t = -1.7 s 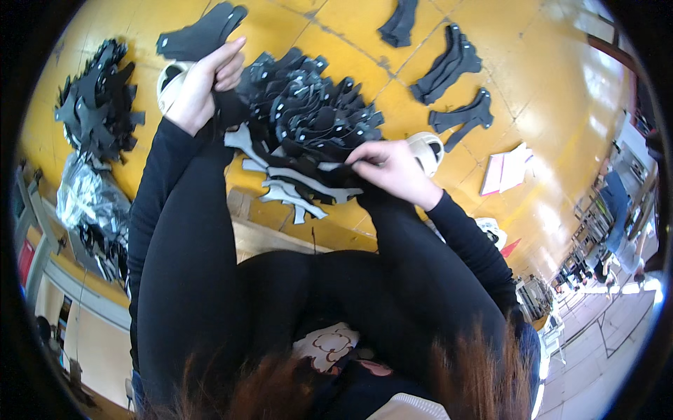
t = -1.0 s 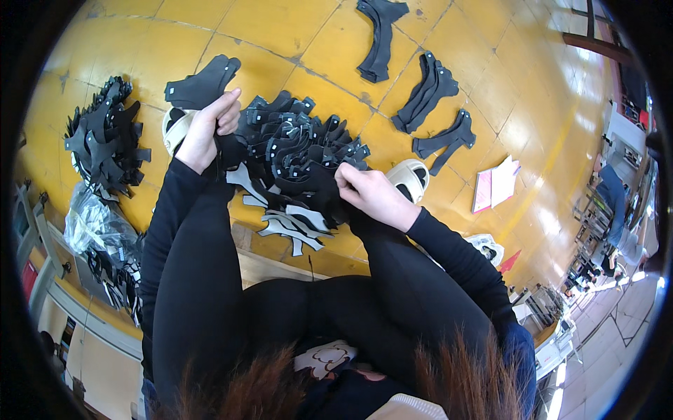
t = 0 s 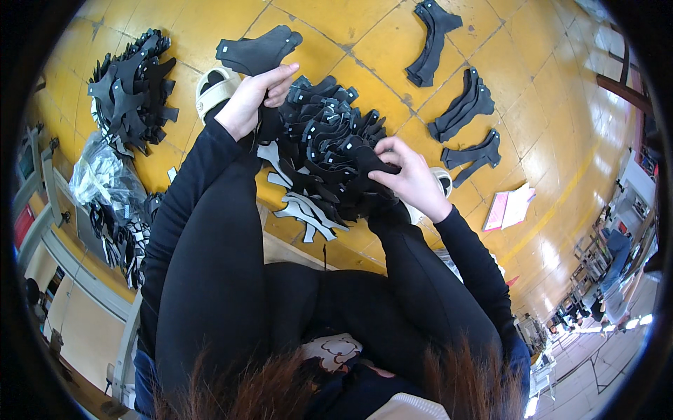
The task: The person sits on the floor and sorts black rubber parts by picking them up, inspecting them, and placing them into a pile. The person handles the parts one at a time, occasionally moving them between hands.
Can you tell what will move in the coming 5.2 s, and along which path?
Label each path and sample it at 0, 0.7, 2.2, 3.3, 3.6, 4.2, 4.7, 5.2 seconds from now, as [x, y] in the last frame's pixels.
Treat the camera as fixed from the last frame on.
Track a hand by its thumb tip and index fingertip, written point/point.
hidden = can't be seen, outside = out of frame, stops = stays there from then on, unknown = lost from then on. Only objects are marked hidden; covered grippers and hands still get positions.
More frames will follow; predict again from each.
small stack of black rubber parts: [263, 63] [343, 91] [290, 66] [334, 43] outside [391, 44] stops
black Y-shaped rubber part: [366, 168] [371, 169] [468, 102] [471, 140] stops
left hand: [294, 64]/[276, 86] [349, 135]/[333, 124] [304, 82]/[305, 88] [329, 37]/[329, 34] outside [310, 30]/[304, 19] [359, 213]/[365, 187] [356, 212]/[347, 202]
right hand: [376, 175]/[380, 154] [372, 226]/[373, 222] [489, 104]/[490, 98] [443, 81]/[437, 68] [457, 162]/[454, 151] [386, 197]/[386, 187] [379, 210]/[377, 206] [388, 180]/[383, 175]

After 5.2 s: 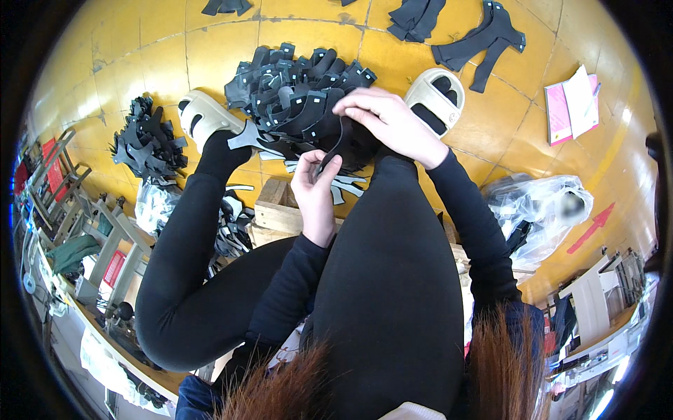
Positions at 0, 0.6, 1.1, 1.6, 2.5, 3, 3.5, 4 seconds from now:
thick stack of black rubber parts: [340, 142] [234, 144] [299, 116] [314, 122] [246, 126] [244, 127] [247, 117] [257, 108]
left hand: [337, 162]/[322, 156] [229, 143]/[207, 135] [306, 127]/[292, 100] [266, 119]/[303, 100] [284, 119]/[231, 109] [263, 123]/[240, 115] [268, 123]/[257, 107] [249, 120]/[256, 107]
right hand: [348, 115]/[343, 111] [357, 120]/[357, 116] [371, 127]/[356, 115] [314, 121]/[319, 115] [303, 112]/[304, 105] [316, 119]/[317, 112] [325, 122]/[323, 120] [293, 120]/[288, 112]

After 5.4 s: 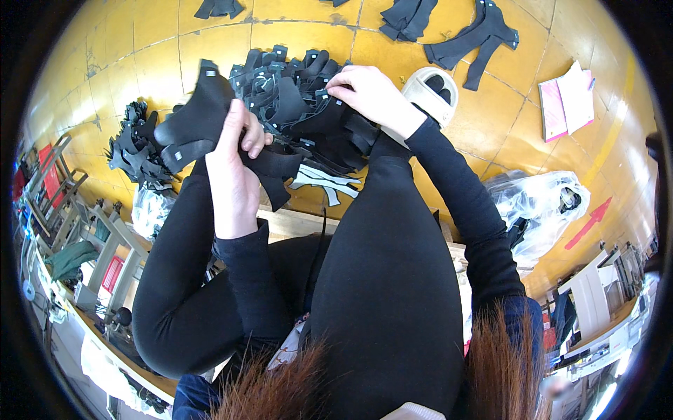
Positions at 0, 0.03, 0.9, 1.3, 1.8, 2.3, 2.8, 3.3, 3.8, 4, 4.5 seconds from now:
thick stack of black rubber parts: [208, 118] [212, 118] [241, 120] [235, 119] [243, 115] [241, 118] [241, 117] [238, 118] [237, 118] [238, 119] [223, 116]
left hand: [237, 102]/[243, 128] [242, 103]/[246, 127] [272, 99]/[282, 129] [266, 99]/[270, 136] [276, 98]/[279, 131] [274, 100]/[278, 132] [274, 99]/[278, 134] [273, 100]/[274, 132] [269, 100]/[273, 131] [270, 101]/[274, 133] [254, 100]/[256, 129]
right hand: [330, 91]/[330, 87] [331, 93]/[331, 90] [383, 72]/[379, 61] [368, 81]/[368, 74] [385, 68]/[380, 65] [376, 72]/[370, 69] [355, 106]/[346, 95] [354, 129]/[356, 121] [365, 132]/[365, 126] [350, 123]/[342, 111] [346, 126]/[347, 114]

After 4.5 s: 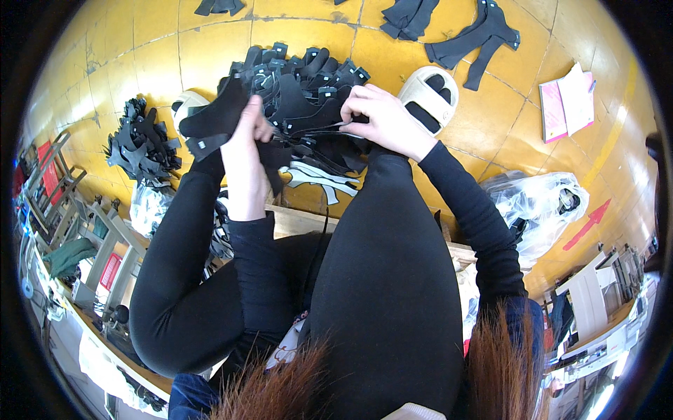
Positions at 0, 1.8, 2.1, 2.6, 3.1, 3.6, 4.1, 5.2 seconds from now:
thick stack of black rubber parts: [223, 113] [183, 129] [124, 227] [102, 350] [101, 195] [151, 154] [170, 145] [181, 128]
left hand: [254, 98]/[256, 126] [222, 111]/[214, 87] [78, 243]/[86, 220] [90, 387]/[90, 377] [99, 179]/[106, 163] [133, 133]/[138, 127] [146, 115]/[156, 116] [153, 113]/[153, 101]
right hand: [346, 125]/[347, 113] [255, 116]/[273, 105] [293, 109]/[279, 97] [318, 106]/[304, 96] [277, 115]/[267, 113] [290, 114]/[282, 117] [293, 118]/[285, 121] [239, 69]/[238, 61]

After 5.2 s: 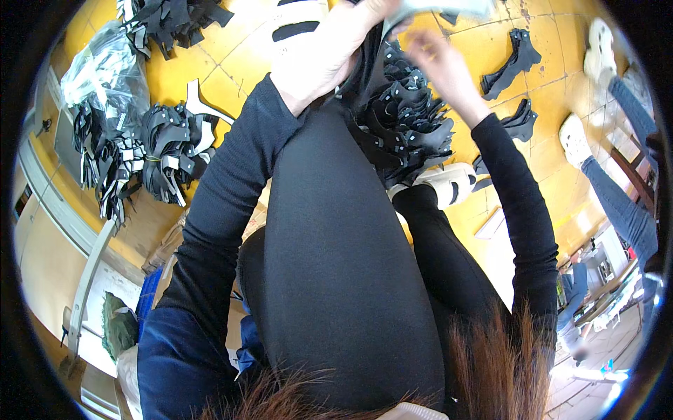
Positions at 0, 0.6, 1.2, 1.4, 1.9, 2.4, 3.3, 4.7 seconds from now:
thick stack of black rubber parts: [370, 47] [368, 48] [377, 13] [396, 18] [341, 11] [405, 17] [356, 8] [336, 13]
left hand: outside [416, 13]/[410, 4] [415, 32]/[416, 27] [417, 14]/[423, 26] [387, 12]/[387, 14] [387, 9]/[350, 10] [405, 32]/[395, 31] [377, 40]/[392, 34]
right hand: [414, 58]/[415, 48] [414, 108]/[420, 103] [433, 85]/[431, 77] [452, 24]/[453, 4] [399, 96]/[401, 90] [438, 6]/outside [403, 99]/[399, 92] [439, 116]/[429, 116]

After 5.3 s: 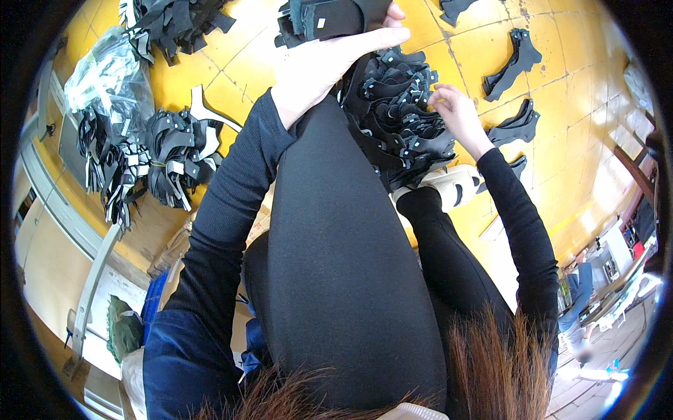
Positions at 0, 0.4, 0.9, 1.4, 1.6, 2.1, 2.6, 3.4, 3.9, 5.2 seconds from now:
thick stack of black rubber parts: [342, 18] [342, 17] [372, 19] [407, 25] [392, 25] [341, 20] [328, 21] [343, 23] [347, 23] [357, 12]
left hand: [406, 37]/[397, 5] [408, 38]/[397, 9] [423, 53]/[414, 41] [422, 56]/[423, 41] [418, 56]/[424, 40] [386, 45]/[405, 43] [395, 47]/[404, 29] [405, 51]/[405, 35] [407, 52]/[405, 19] [410, 39]/[419, 18]
right hand: [437, 110]/[434, 103] [430, 118]/[430, 106] [441, 144]/[439, 141] [464, 65]/[457, 58] [482, 13]/outside [439, 133]/[432, 135] [429, 127]/[434, 119] [423, 139]/[424, 132] [421, 136]/[419, 124] [457, 27]/[460, 10]

